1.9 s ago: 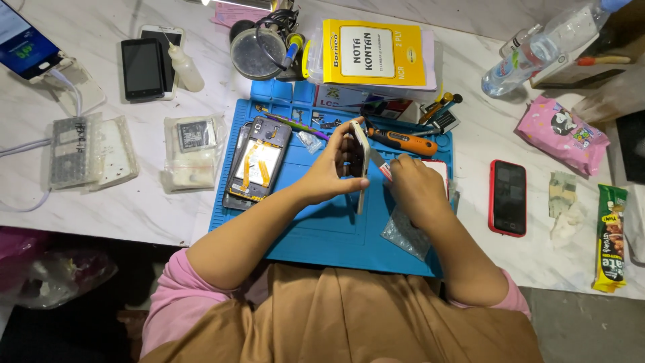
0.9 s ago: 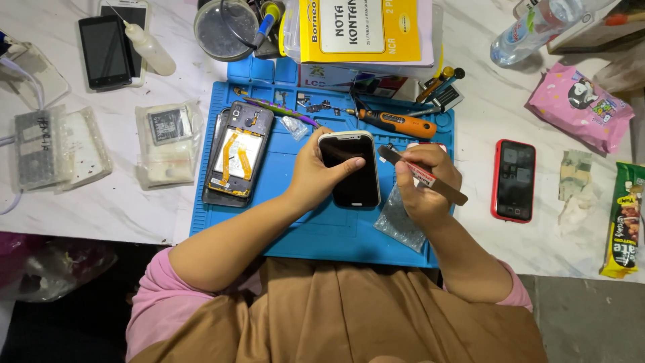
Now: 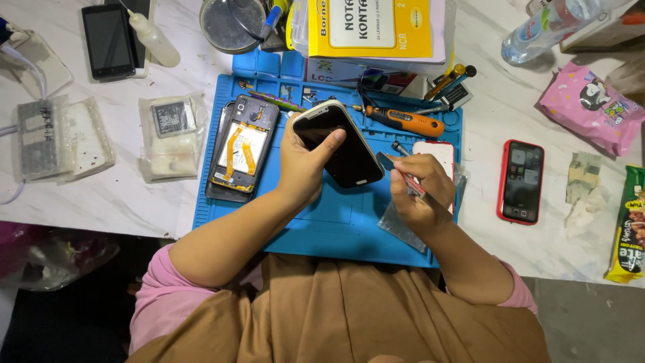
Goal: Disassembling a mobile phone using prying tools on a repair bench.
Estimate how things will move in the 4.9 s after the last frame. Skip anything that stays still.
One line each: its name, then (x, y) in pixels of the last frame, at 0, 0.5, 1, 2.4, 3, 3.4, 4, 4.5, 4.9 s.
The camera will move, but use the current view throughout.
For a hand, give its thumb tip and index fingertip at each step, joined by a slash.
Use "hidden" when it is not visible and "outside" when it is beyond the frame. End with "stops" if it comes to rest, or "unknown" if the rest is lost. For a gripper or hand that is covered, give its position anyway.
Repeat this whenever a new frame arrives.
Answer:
white smartphone without back cover: (340, 144) (331, 137) (333, 139) (344, 146) (330, 132) (329, 140) (335, 143) (364, 154) (370, 159)
flat metal pry tool with red label: (414, 186) (410, 186) (388, 198) (402, 199) (416, 200) (402, 208) (397, 206) (422, 206) (425, 198)
left hand: (342, 128)/(318, 125) (333, 121)/(307, 118) (333, 123)/(310, 120) (372, 171)/(324, 103) (341, 138)/(295, 95) (326, 127)/(309, 106) (326, 136)/(308, 109) (329, 134)/(358, 130) (365, 163)/(350, 117)
right hand: (393, 168)/(395, 164) (390, 167)/(389, 162) (380, 172)/(375, 173) (374, 176)/(377, 178) (388, 183)/(390, 185) (379, 194)/(387, 195) (379, 174)/(382, 178) (394, 183)/(398, 184) (391, 171)/(399, 174)

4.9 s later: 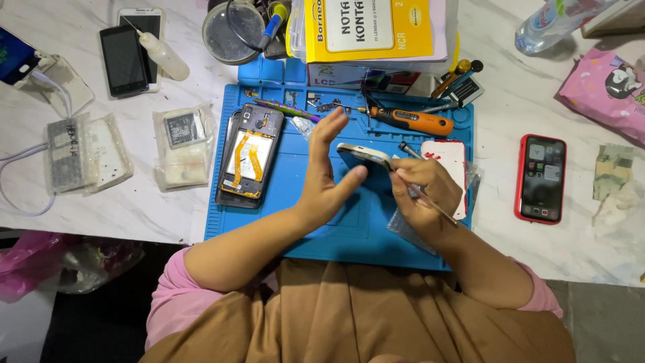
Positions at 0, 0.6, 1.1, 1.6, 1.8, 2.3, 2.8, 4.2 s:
white smartphone without back cover: (367, 161) (350, 158) (345, 154) (343, 150) (342, 149) (342, 151) (344, 149) (349, 152)
flat metal pry tool with red label: (425, 199) (394, 198) (397, 192) (409, 186) (396, 202) (401, 184) (405, 187) (414, 199)
left hand: (361, 165)/(345, 119) (358, 157)/(351, 137) (344, 143)/(337, 127) (333, 132)/(326, 118) (331, 132)/(324, 117) (332, 136)/(324, 123) (329, 130)/(321, 117) (334, 131)/(325, 117)
right hand: (389, 173)/(398, 175) (375, 180)/(379, 185) (372, 173)/(377, 178) (380, 171)/(386, 176) (378, 177)/(378, 185) (380, 168)/(385, 174) (380, 168)/(383, 173) (392, 178)/(393, 182)

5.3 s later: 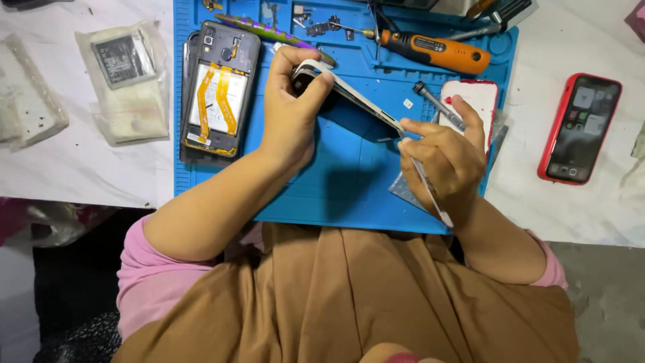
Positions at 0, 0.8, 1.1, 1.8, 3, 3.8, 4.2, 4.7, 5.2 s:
white smartphone without back cover: (349, 101) (352, 103) (349, 104) (346, 105) (349, 108) (347, 103) (348, 102) (346, 93) (348, 133)
flat metal pry tool with red label: (425, 182) (439, 172) (436, 172) (394, 180) (464, 117) (466, 135) (463, 134) (466, 136) (448, 158)
left hand: (329, 76)/(316, 60) (331, 80)/(317, 62) (330, 82)/(316, 64) (326, 88)/(307, 76) (331, 87)/(313, 74) (323, 79)/(309, 60) (323, 77)/(308, 58) (330, 75)/(326, 60) (344, 142)/(334, 126)
right hand: (410, 138)/(409, 150) (407, 140)/(413, 146) (407, 140)/(411, 145) (402, 137)/(389, 139) (412, 118)/(420, 126) (412, 124)/(418, 131) (407, 126)/(413, 126) (408, 128)/(416, 130) (400, 140)/(406, 145)

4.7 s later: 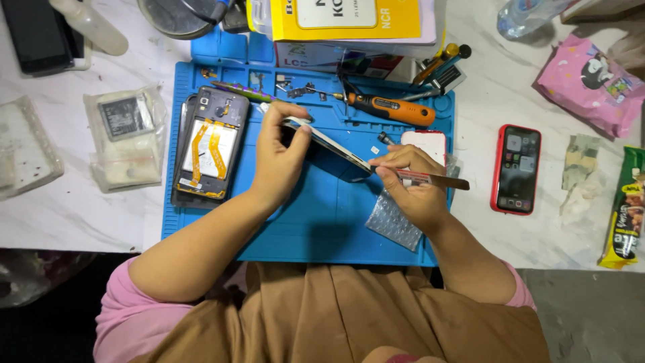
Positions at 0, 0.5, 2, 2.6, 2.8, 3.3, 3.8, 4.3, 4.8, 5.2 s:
white smartphone without back cover: (322, 145) (325, 178) (370, 197) (372, 198) (372, 199) (374, 191) (374, 196) (365, 196) (366, 191) (366, 199)
flat metal pry tool with red label: (421, 176) (409, 195) (429, 237) (430, 235) (430, 235) (444, 221) (463, 225) (433, 247) (438, 226) (440, 240)
left hand: (308, 131)/(305, 120) (323, 185)/(313, 172) (356, 195)/(376, 193) (361, 202)/(377, 191) (361, 201)/(377, 191) (360, 189)/(356, 199) (363, 191)/(355, 203) (363, 197)/(355, 198) (352, 192)/(364, 182) (357, 198)/(363, 186)
right hand: (375, 171)/(381, 173) (368, 181)/(374, 185) (391, 202)/(395, 201) (393, 199)/(395, 198) (393, 199)/(395, 197) (405, 198)/(402, 189) (410, 211)/(403, 200) (395, 218)/(393, 210) (404, 207)/(404, 205) (405, 223)/(403, 216)

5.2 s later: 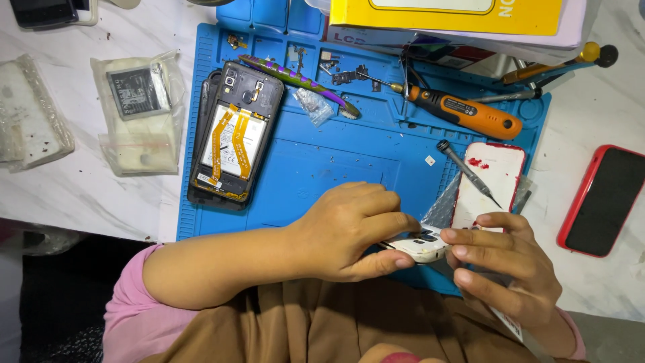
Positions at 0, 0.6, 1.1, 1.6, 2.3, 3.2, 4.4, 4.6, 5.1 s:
white smartphone without back cover: (415, 245) (419, 241) (415, 238) (415, 239) (378, 212) (382, 231) (406, 234) (372, 216) (372, 227)
flat metal pry tool with red label: (504, 318) (517, 312) (476, 326) (507, 302) (417, 343) (438, 317) (533, 251) outside (577, 242)
left hand: (409, 260)/(415, 229) (406, 256)/(415, 230) (403, 252)/(415, 230) (395, 243)/(388, 245) (364, 189)/(347, 209) (370, 212)/(347, 226) (420, 266)/(440, 193) (395, 212)/(423, 155) (363, 182)/(442, 176)
right hand: (457, 274)/(460, 275) (466, 273)/(469, 275) (448, 265)/(445, 273) (445, 255)/(438, 251) (403, 244)/(391, 244) (419, 245)/(415, 245) (445, 208)/(456, 210) (474, 254)/(495, 273) (523, 195)/(504, 179)

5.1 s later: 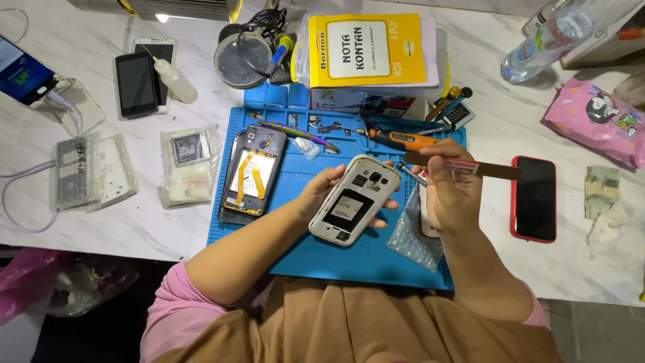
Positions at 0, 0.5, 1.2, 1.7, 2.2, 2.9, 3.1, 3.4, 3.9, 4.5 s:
white smartphone without back cover: (355, 201) (350, 195) (343, 169) (367, 182) (369, 187) (335, 152) (339, 156) (345, 164) (345, 175) (341, 181)
flat metal pry tool with red label: (462, 166) (460, 161) (378, 176) (378, 176) (378, 176) (378, 176) (378, 175) (390, 164) (395, 196) (356, 226)
left hand: (342, 164)/(394, 163) (333, 160)/(387, 157) (340, 155)/(328, 123) (372, 199)/(359, 129) (366, 209)/(365, 131) (338, 166)/(317, 107) (342, 171)/(315, 108) (351, 184)/(324, 117) (361, 195)/(334, 133) (370, 193)/(322, 153)
right hand: (436, 158)/(427, 154) (430, 153)/(417, 165) (346, 209)/(355, 199) (355, 209)/(366, 209) (365, 222)/(377, 220) (389, 177)/(397, 167) (385, 192)/(390, 176) (386, 175)/(390, 168) (379, 189)/(390, 185) (354, 197)/(351, 203)

